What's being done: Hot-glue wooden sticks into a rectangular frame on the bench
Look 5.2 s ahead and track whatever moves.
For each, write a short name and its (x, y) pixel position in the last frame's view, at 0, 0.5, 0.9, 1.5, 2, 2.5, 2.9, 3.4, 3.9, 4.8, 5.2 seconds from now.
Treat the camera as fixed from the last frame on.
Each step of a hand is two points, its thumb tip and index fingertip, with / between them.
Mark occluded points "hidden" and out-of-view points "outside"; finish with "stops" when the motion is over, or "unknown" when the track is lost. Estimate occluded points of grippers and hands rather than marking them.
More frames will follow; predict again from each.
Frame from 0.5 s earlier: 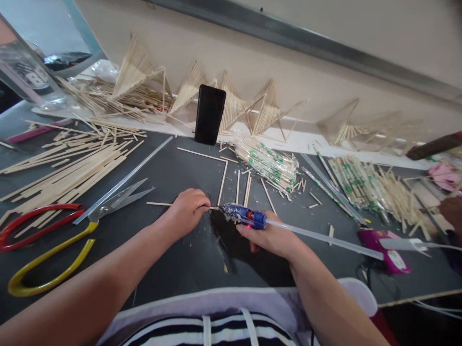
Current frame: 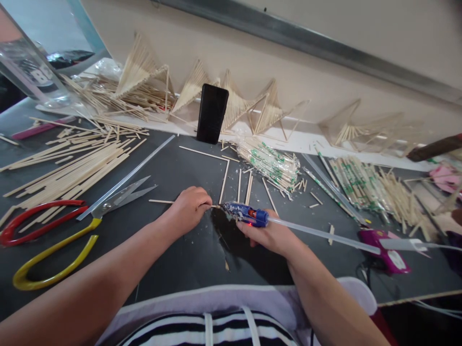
blue hot glue gun: (248, 214) (247, 216) (248, 214) (253, 216) (251, 210) (250, 212) (249, 213) (259, 209) (272, 196) (275, 202) (272, 200)
left hand: (209, 203)/(211, 209) (210, 202)/(211, 209) (209, 202)/(211, 208) (210, 202)/(211, 209) (209, 203)/(210, 209) (209, 202)/(211, 208) (209, 202)/(211, 209) (210, 203)/(210, 210) (207, 205)/(209, 209) (188, 183)/(192, 184) (184, 181)/(190, 183)
right hand: (239, 224)/(247, 237) (240, 227)/(250, 237) (240, 224)/(249, 237) (243, 228)/(253, 240) (243, 222)/(250, 232) (242, 224)/(249, 235) (243, 226)/(251, 238) (248, 220)/(255, 230) (259, 201)/(259, 211) (259, 204)/(256, 215) (259, 205)/(256, 213)

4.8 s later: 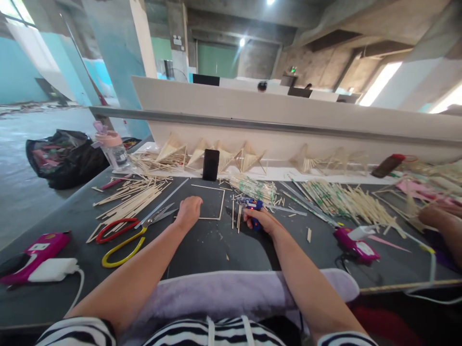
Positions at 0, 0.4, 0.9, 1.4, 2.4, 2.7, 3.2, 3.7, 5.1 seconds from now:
blue hot glue gun: (253, 206) (252, 205) (252, 208) (251, 208) (234, 230) (230, 236) (244, 228) (256, 225) (256, 225)
left hand: (200, 203)/(203, 205) (198, 201)/(201, 204) (202, 204)/(205, 206) (172, 214)/(181, 205) (206, 190)/(207, 189) (205, 190)/(206, 189) (204, 189)/(204, 190) (196, 201)/(197, 201) (202, 225)/(202, 224)
right hand: (245, 210)/(246, 220) (245, 211)/(246, 220) (245, 212)/(246, 221) (244, 213)/(245, 222) (235, 242)/(237, 231) (242, 240)/(235, 232) (256, 234)/(250, 226) (232, 197)/(230, 198) (215, 192)/(213, 192)

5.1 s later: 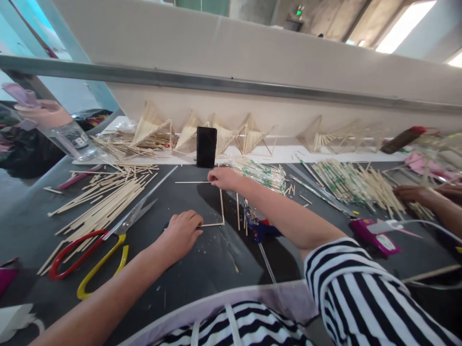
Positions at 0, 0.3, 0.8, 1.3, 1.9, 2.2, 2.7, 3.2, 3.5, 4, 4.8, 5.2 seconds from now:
left hand: (201, 230)/(201, 229) (212, 228)/(214, 226) (215, 225)/(216, 224) (216, 225)/(216, 225) (216, 224)/(217, 226) (216, 224)/(218, 227) (216, 224)/(219, 229) (215, 224)/(218, 230) stops
right hand: (214, 184)/(210, 183) (227, 207)/(224, 209) (229, 211)/(224, 212) (241, 207)/(236, 205) (230, 223)/(226, 226) (229, 222)/(225, 227) (230, 223)/(226, 226) (230, 223)/(226, 227) (230, 223)/(226, 228) (231, 223)/(227, 226) (230, 219)/(233, 229) (232, 237)/(232, 244)

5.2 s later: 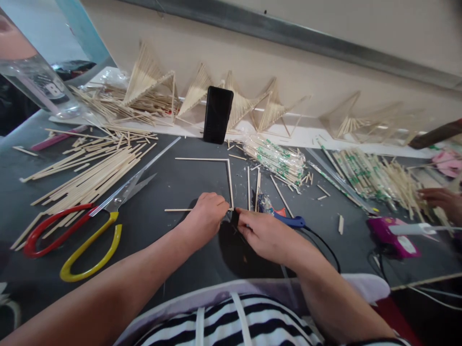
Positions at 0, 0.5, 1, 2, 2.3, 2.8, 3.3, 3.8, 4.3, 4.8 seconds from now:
left hand: (223, 212)/(223, 217) (226, 212)/(225, 217) (224, 211)/(223, 218) (224, 211)/(224, 217) (224, 212)/(224, 217) (224, 211)/(224, 217) (225, 210)/(225, 211) (227, 201)/(223, 197) (205, 208)/(207, 206) (206, 209)/(207, 207)
right hand: (243, 226)/(241, 234) (244, 229)/(245, 238) (245, 229)/(245, 238) (246, 229)/(245, 237) (245, 229)/(242, 236) (243, 229)/(241, 235) (247, 216)/(245, 223) (246, 195)/(244, 203) (239, 204)/(234, 204) (241, 205)/(235, 206)

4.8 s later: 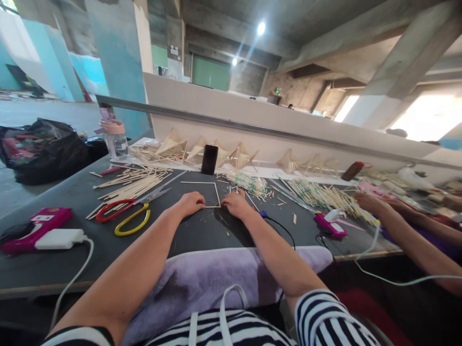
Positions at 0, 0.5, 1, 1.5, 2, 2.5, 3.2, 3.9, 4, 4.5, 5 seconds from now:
right hand: (226, 203)/(222, 206) (227, 203)/(224, 206) (224, 205)/(223, 208) (226, 202)/(224, 205) (232, 194)/(229, 196) (226, 200)/(226, 204) (228, 209)/(221, 209) stops

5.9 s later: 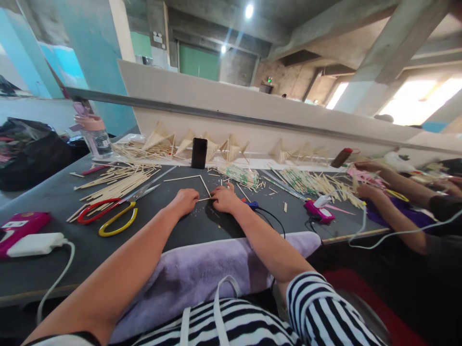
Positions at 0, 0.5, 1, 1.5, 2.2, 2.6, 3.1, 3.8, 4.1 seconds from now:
blue hot glue gun: (253, 205) (240, 205) (248, 169) (232, 180) (234, 196) (233, 196) stops
right hand: (216, 202)/(212, 203) (250, 206)/(242, 197) (249, 182)/(246, 176) (231, 192)/(229, 195) (233, 206)/(232, 208) stops

